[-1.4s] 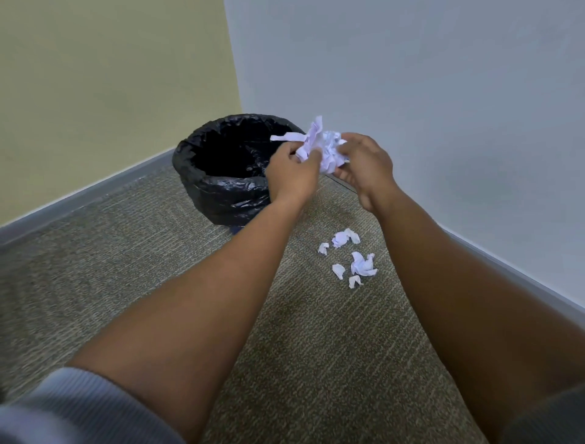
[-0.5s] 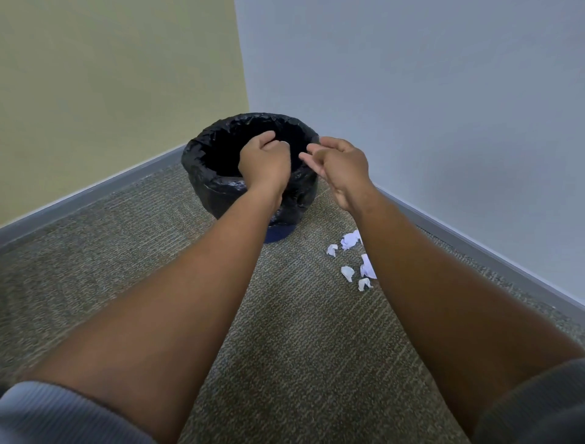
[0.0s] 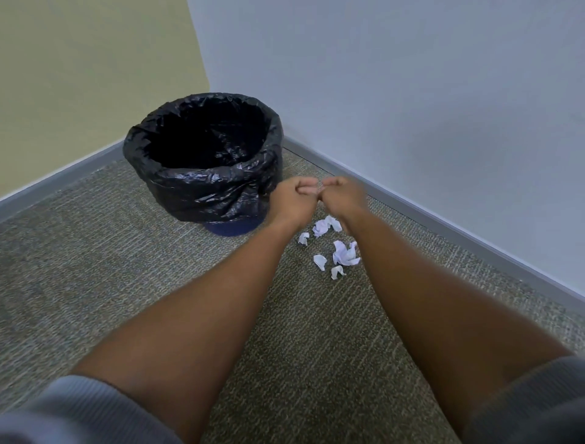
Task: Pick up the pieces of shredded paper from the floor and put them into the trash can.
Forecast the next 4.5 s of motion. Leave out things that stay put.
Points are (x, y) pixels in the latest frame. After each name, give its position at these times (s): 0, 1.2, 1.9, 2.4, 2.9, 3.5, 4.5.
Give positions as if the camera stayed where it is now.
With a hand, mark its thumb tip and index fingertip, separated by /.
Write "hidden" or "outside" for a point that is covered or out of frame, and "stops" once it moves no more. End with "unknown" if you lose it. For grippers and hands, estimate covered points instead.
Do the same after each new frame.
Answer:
crumpled white paper scraps: (325, 226) (328, 242) (323, 175) (251, 92) (231, 129) hidden hidden
small white paper scraps: (320, 262) (314, 250) (319, 155) (233, 42) hidden hidden hidden
left hand: (313, 194)/(318, 184) (313, 259)/(320, 262) (313, 170)/(320, 175) (220, 72)/(233, 79) (210, 105)/(207, 105) (328, 143)/(327, 150) (341, 281)/(357, 242)
right hand: (320, 195)/(319, 185) (330, 240)/(328, 237) (314, 174)/(312, 176) (250, 87)/(246, 77) (233, 102)/(234, 92) (345, 168)/(343, 164) (360, 245)/(371, 220)

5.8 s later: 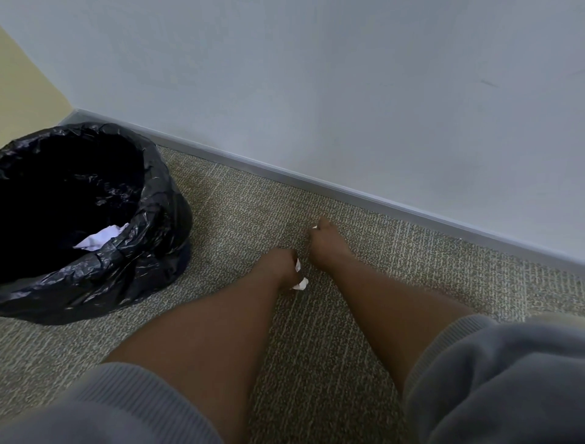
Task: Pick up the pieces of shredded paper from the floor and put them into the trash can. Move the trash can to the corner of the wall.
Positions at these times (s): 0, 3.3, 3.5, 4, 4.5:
black-lined trash can: (90, 222) (186, 220) (212, 238) (169, 227) (34, 151)
left hand: (304, 281)/(295, 272) (51, 226)/(70, 232) (76, 262)/(89, 246) outside outside
right hand: (318, 242)/(316, 234) (263, 188)/(273, 190) (316, 216)/(309, 214) (323, 171)/(302, 169) (139, 104)/(149, 114)

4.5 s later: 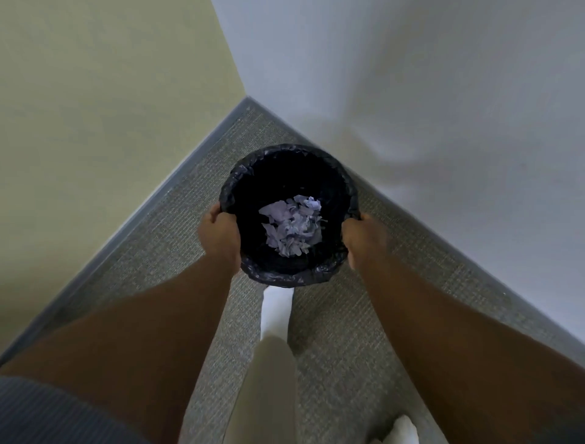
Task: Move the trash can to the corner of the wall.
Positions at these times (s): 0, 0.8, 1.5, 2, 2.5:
black-lined trash can: (289, 215) (243, 144) (239, 109) (234, 104) (230, 103)
left hand: (233, 222)/(229, 202) (206, 176)/(200, 180) (208, 138)/(205, 141) (203, 133)/(198, 134) (197, 134)/(200, 139)
right hand: (350, 221)/(347, 215) (287, 162)/(292, 163) (277, 134)/(281, 139) unknown

